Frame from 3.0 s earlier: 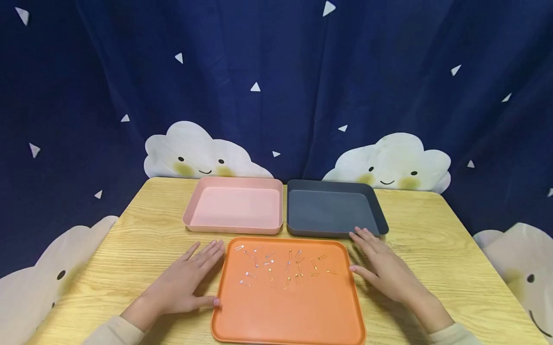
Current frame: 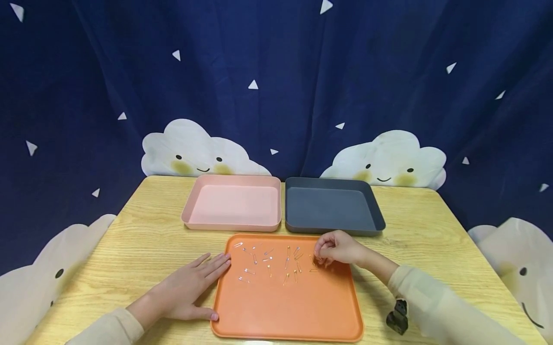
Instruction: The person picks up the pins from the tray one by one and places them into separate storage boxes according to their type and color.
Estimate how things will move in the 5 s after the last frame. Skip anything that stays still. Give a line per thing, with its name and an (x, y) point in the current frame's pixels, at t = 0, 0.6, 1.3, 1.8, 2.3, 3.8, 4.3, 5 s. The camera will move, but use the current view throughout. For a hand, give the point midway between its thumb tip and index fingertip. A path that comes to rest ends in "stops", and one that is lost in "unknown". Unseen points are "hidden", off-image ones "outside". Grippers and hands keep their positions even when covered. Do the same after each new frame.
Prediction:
gold safety pin: (320, 258) (315, 246) (319, 214) (322, 201) (325, 197) hidden (327, 209) (327, 209)
right hand: (320, 256) (315, 241) (321, 209) (324, 200) (328, 198) (322, 206) (317, 247) (322, 256)

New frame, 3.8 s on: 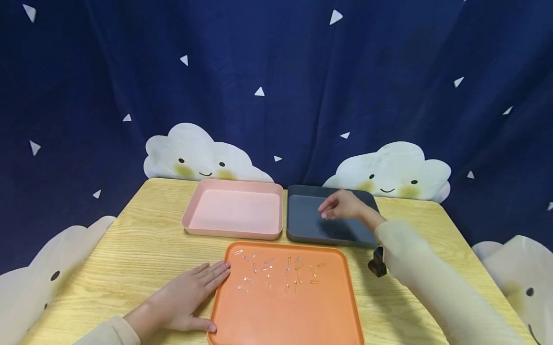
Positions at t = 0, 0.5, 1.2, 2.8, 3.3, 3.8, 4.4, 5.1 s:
gold safety pin: (321, 265) (321, 266) (321, 266) (317, 265) (317, 262) (318, 252) (321, 232) (327, 212)
right hand: (324, 214) (319, 257) (324, 266) (319, 267) (318, 262) (320, 250) (323, 231) (328, 210)

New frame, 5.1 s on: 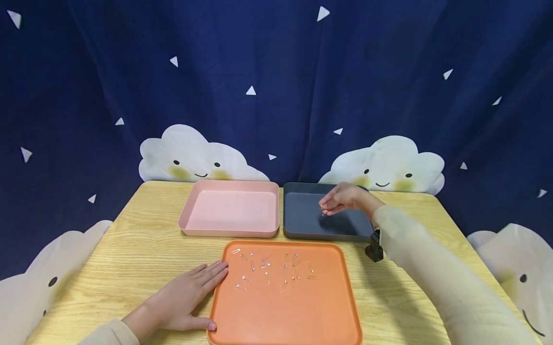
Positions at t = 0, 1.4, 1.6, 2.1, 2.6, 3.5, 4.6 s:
right hand: (323, 207) (334, 207) (332, 205) (316, 221) (315, 266) (317, 277) (315, 280)

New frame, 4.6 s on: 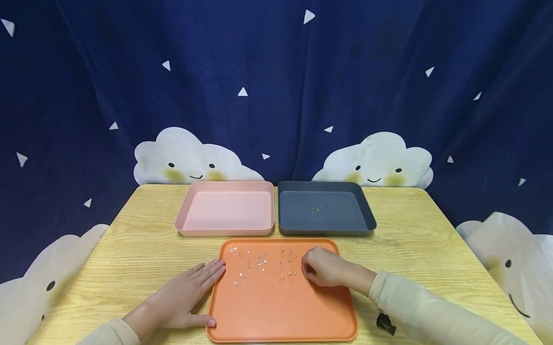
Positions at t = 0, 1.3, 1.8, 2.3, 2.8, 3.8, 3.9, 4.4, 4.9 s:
gold safety pin: (306, 275) (306, 256) (312, 230) (318, 209) (321, 196) (319, 193) (312, 205) stops
right hand: (310, 274) (309, 254) (314, 229) (320, 209) (323, 197) (322, 194) (322, 194) (311, 208) (307, 256)

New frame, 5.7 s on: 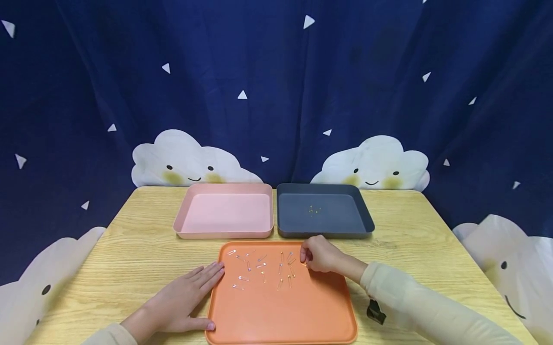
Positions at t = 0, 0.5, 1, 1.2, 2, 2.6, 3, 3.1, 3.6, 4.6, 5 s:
gold safety pin: (305, 265) (304, 265) (303, 263) (303, 258) (311, 223) (322, 207) (320, 203) (320, 202) (316, 201) (316, 206) (316, 206)
right hand: (311, 262) (309, 266) (305, 261) (305, 255) (313, 220) (324, 207) (323, 202) (322, 201) (320, 202) (294, 261) (294, 271)

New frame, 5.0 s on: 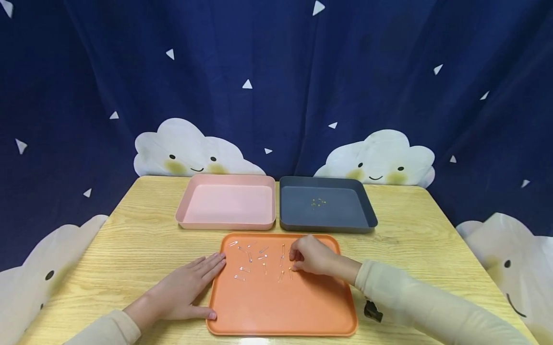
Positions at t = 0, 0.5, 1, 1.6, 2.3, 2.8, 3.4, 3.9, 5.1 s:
gold safety pin: (293, 265) (302, 260) (307, 262) (308, 256) (312, 234) (320, 205) (331, 194) (329, 198) (329, 205)
right hand: (296, 264) (310, 261) (311, 263) (311, 258) (315, 234) (323, 206) (333, 198) (334, 198) (296, 257)

